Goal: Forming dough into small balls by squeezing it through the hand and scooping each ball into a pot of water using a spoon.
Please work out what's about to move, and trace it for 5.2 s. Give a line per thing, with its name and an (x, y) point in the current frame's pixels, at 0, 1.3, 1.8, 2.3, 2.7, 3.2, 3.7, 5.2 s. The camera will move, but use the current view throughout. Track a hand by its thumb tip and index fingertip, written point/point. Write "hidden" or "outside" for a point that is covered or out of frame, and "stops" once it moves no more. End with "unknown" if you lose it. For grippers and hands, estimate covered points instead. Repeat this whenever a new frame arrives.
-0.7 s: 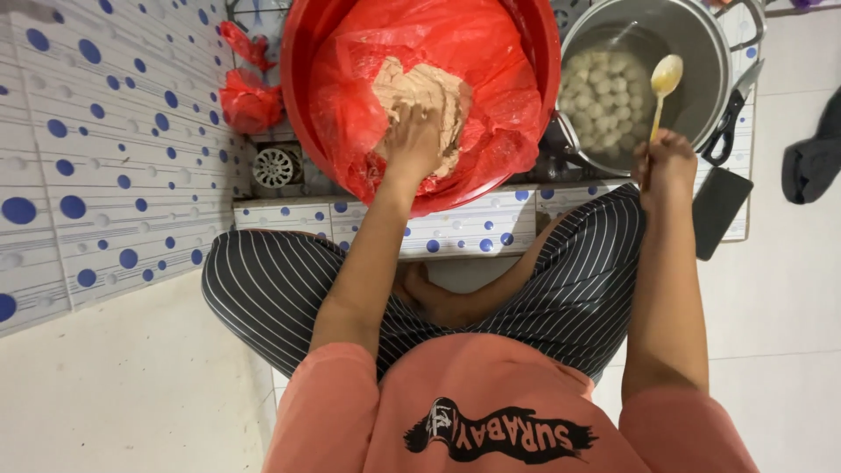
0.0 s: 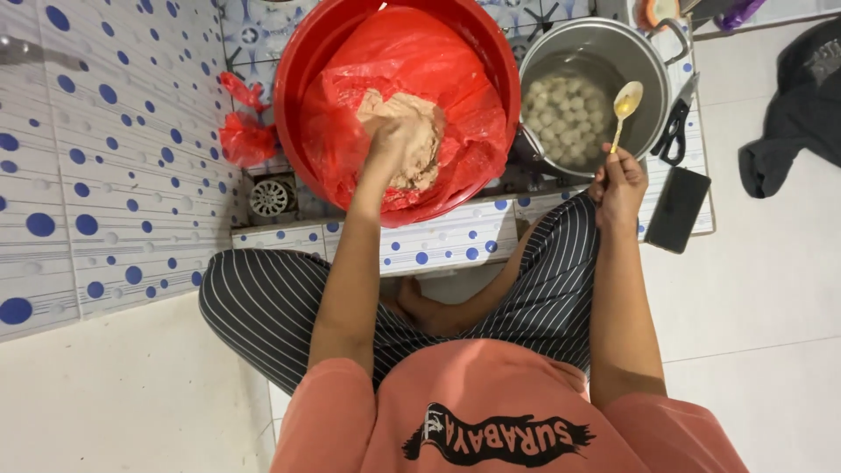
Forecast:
yellow plastic spoon: (622, 117) (620, 114) (618, 114) (616, 112) (617, 112) (575, 95) (425, 96) (548, 88)
beige dough: (405, 134) (401, 133) (387, 132) (396, 132) (396, 131) (378, 133) (385, 132) (395, 126)
left hand: (409, 129)/(413, 126) (431, 132)/(427, 113) (380, 83)/(409, 119) (428, 114)/(416, 114) (428, 115)/(419, 97) (402, 95)/(409, 109) (433, 128)/(420, 116) (429, 118)/(401, 125)
right hand: (613, 152)/(606, 145) (609, 148)/(602, 143) (607, 147)/(600, 142) (607, 148)/(599, 142) (606, 146)/(598, 142) (576, 135)/(572, 127) (478, 124)/(454, 111) (570, 121)/(564, 110)

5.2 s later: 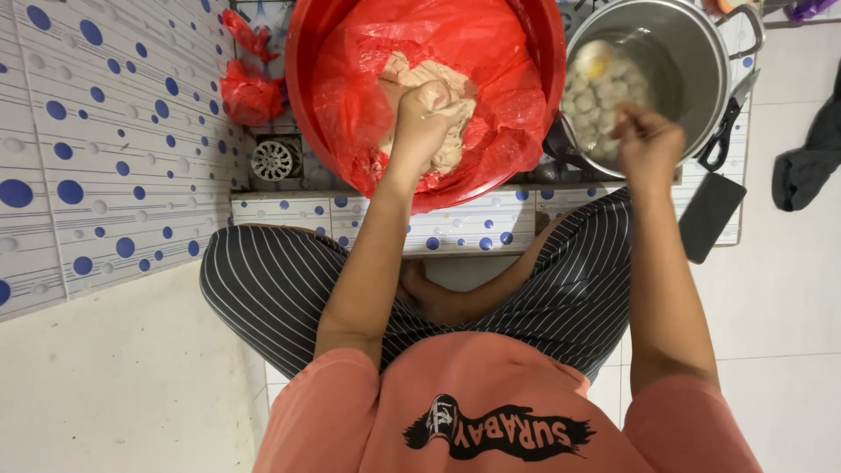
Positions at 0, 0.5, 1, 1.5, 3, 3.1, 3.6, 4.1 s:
yellow plastic spoon: (605, 79) (480, 155) (534, 151) (642, 132) (629, 127) (629, 127) (636, 115) (506, 118)
beige dough: (431, 110) (436, 114) (442, 117) (449, 123) (434, 127) (432, 130) stops
left hand: (471, 105)/(439, 112) (483, 107)/(477, 104) (442, 104)/(432, 99) (433, 98)/(436, 115) (470, 120)/(457, 116) (465, 118)/(467, 118) (483, 130)/(458, 142) (478, 138)/(461, 111)
right hand: (622, 120)/(618, 106) (510, 177)/(501, 169) (560, 187)/(552, 174) (641, 170)/(645, 158) (635, 164)/(636, 153) (635, 163)/(636, 152) (641, 162)/(644, 148) (548, 162)/(535, 150)

